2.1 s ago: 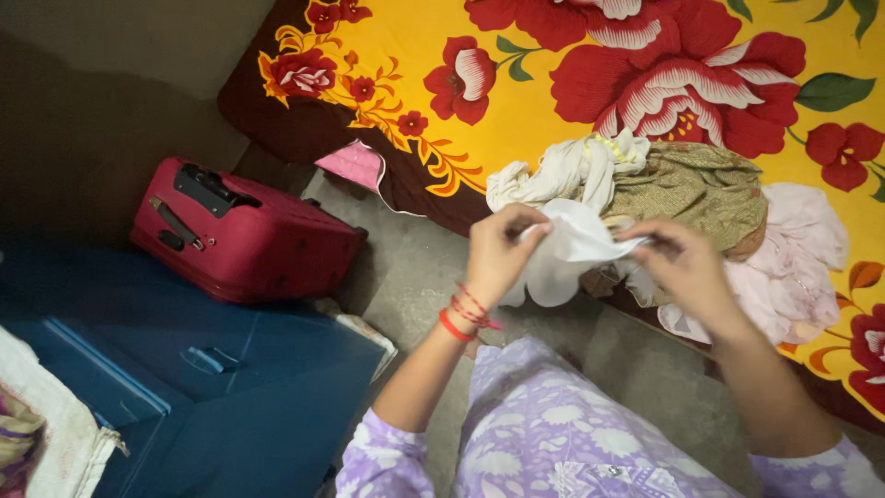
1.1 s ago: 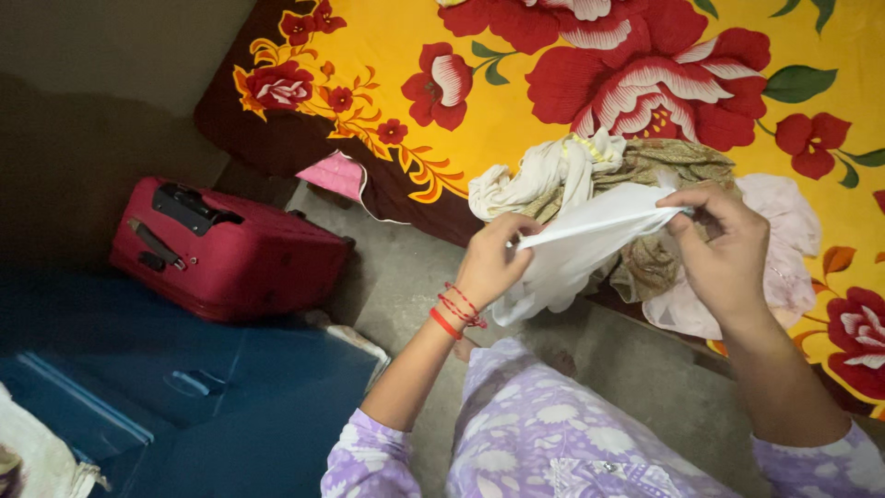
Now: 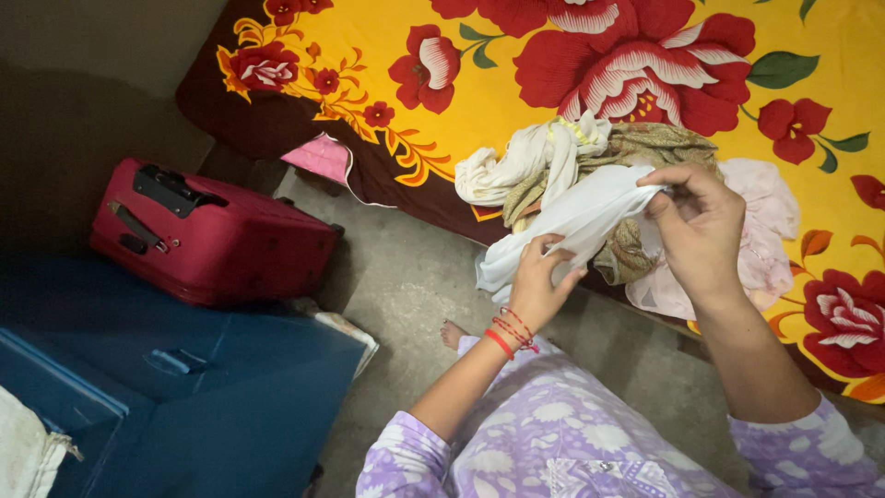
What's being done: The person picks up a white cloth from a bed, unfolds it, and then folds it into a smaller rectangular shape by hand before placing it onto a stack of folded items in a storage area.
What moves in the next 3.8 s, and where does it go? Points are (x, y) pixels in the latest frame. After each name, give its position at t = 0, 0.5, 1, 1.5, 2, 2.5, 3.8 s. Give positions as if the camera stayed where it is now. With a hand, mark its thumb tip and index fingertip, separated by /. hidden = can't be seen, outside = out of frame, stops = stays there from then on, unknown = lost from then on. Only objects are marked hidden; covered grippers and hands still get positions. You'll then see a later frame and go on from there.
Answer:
white fringed cloth: (581, 224) (589, 219) (591, 215) (593, 224) (576, 223) (553, 224) (551, 247)
left hand: (581, 273)/(573, 253) (547, 298)/(530, 291) (528, 294)/(508, 294) (512, 269)/(497, 267) (492, 215)/(486, 202) (494, 131)/(485, 141) (570, 151)/(552, 153)
right hand: (648, 194)/(646, 181) (691, 161)/(689, 156) (708, 143)/(705, 134) (719, 145)/(718, 134) (731, 144)/(730, 137) (712, 147)/(713, 126) (602, 131)/(591, 114)

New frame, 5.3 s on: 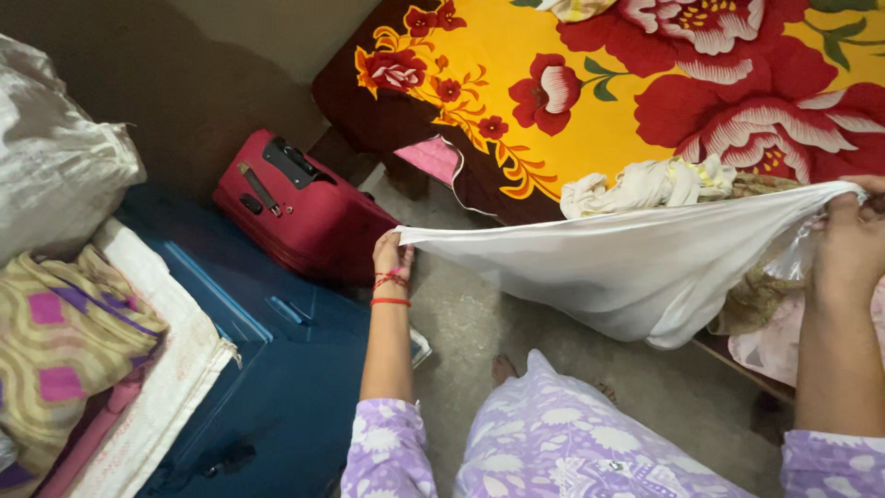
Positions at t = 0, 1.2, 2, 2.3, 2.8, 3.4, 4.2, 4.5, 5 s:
white fringed cloth: (629, 266) (626, 236) (706, 81) (683, 70) (647, 103) (648, 90) (650, 82) (656, 92) (636, 126)
left hand: (398, 228)/(397, 225) (396, 79)/(388, 68) outside outside outside outside outside (603, 21)/(601, 17) (630, 70)/(628, 71)
right hand: (839, 194)/(842, 190) outside outside outside (824, 0)/outside (825, 8)/outside (812, 52)/(812, 40) (760, 79)/(756, 70) (761, 91)/(762, 81)

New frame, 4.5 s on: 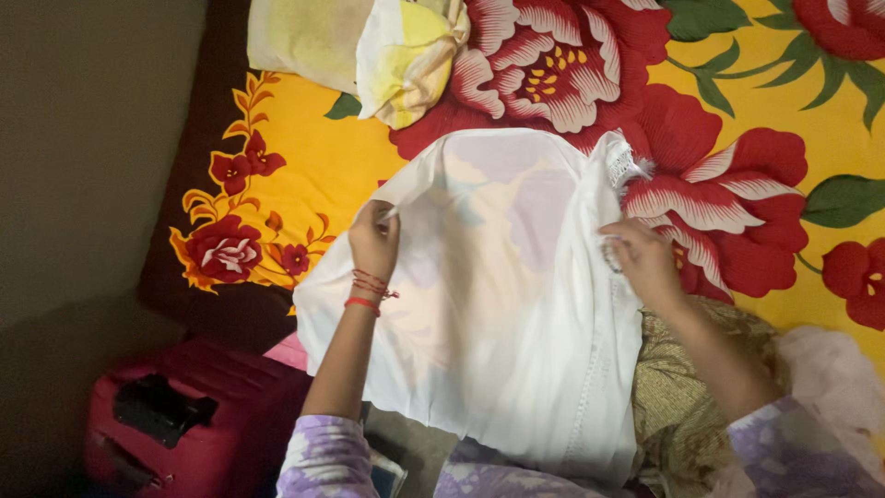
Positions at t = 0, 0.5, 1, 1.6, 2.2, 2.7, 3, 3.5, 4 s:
white fringed cloth: (491, 304) (494, 296) (494, 284) (484, 291) (459, 279) (459, 269) (479, 282) (500, 282) (495, 302)
left hand: (394, 213)/(389, 207) (460, 231)/(457, 230) (458, 238)/(453, 235) (472, 257)/(470, 247) (483, 283)/(483, 283) (487, 270)/(500, 273) (489, 182)/(491, 179) (484, 142)/(487, 131) (409, 157)/(411, 155)
right hand: (611, 243)/(602, 229) (626, 176)/(623, 164) (619, 151)/(623, 146) (584, 251)/(584, 233) (491, 294)/(492, 283) (509, 287)/(516, 278) (533, 278)/(538, 279) (541, 283)/(544, 277) (587, 300)/(594, 291)

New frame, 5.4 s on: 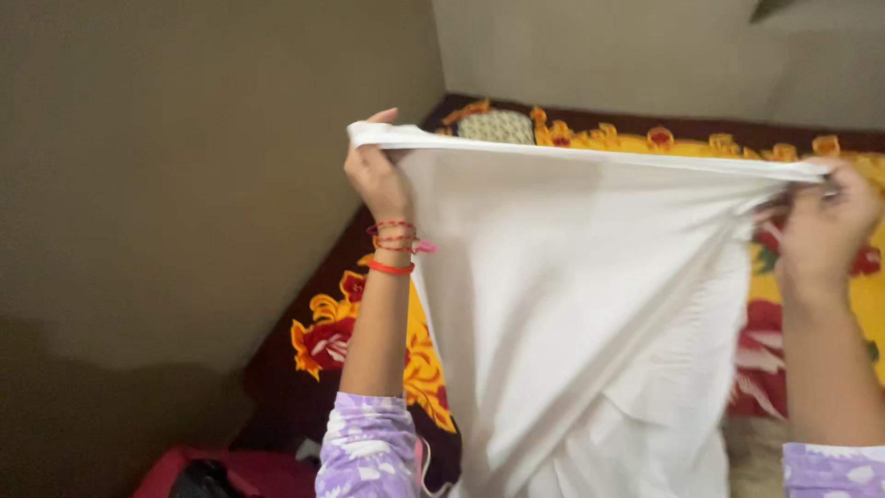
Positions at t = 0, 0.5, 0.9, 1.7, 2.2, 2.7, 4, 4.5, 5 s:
white fringed cloth: (574, 318) (556, 227) (538, 205) (613, 190) (662, 23) (567, 111) (493, 282) (509, 273) (518, 266)
left hand: (362, 133)/(392, 118) (242, 25)/(282, 3) (205, 27)/(255, 61) outside outside (416, 139)/(435, 132) (427, 349)/(418, 336) (473, 332)/(444, 318) (469, 331)/(444, 315)
right hand: (793, 176)/(778, 169) outside outside outside outside (695, 216)/(690, 199) (490, 349)/(488, 338) (546, 260)/(545, 243) (543, 260)/(540, 241)

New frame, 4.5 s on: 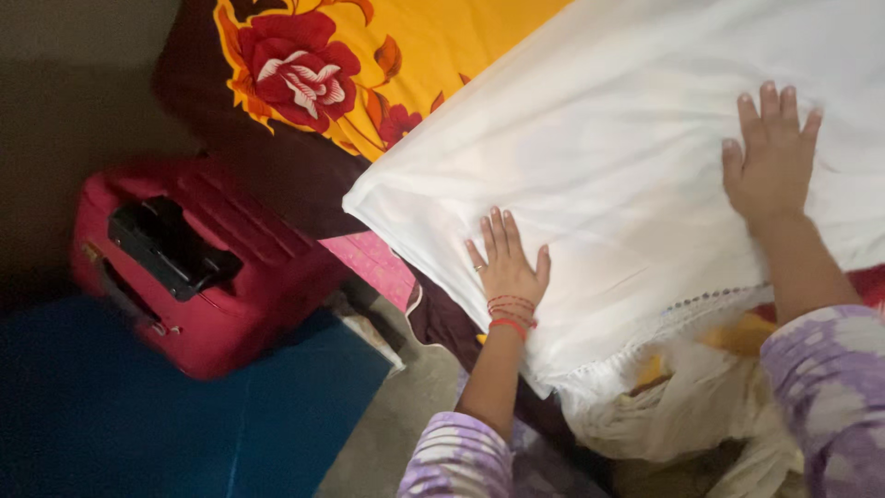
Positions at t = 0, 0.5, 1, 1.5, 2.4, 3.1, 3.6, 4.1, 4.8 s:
white fringed cloth: (643, 159) (665, 145) (683, 108) (719, 79) (731, 94) (703, 106) (672, 138) (688, 115) (637, 162)
left hand: (544, 248)/(503, 213) (537, 242)/(503, 206) (638, 145)/(621, 105) (629, 115)/(616, 72) (674, 63)/(677, 19) outside outside outside (494, 98)/(518, 73)
right hand: (729, 147)/(746, 107) (719, 140)/(736, 96) (653, 134)/(660, 95) (758, 2)/outside outside outside outside outside (665, 270)/(667, 243)

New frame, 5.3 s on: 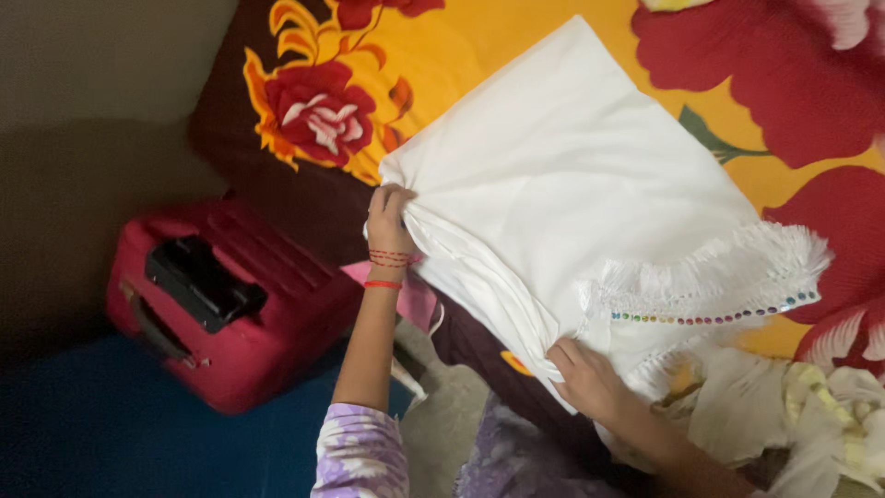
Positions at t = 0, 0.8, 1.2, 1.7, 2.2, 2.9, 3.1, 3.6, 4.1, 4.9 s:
white fringed cloth: (574, 214) (531, 230) (532, 211) (536, 190) (547, 176) (528, 126) (533, 146) (537, 194) (522, 197) (546, 190)
left hand: (405, 209)/(411, 196) (480, 273)/(452, 240) (458, 259)/(431, 239) (428, 175)/(396, 151) (424, 188)/(421, 173) (389, 173)/(384, 141) (420, 222)/(421, 196) (460, 304)/(462, 290) (486, 233)/(475, 213) (512, 246)/(464, 221)
right hand: (556, 374)/(550, 359) (485, 271)/(473, 237) (600, 179)/(604, 151) (567, 37)/outside (575, 10)/(576, 8) outside (681, 67)/(677, 55) (705, 178)/(701, 168) (517, 208)/(494, 184) (518, 224)/(511, 194)

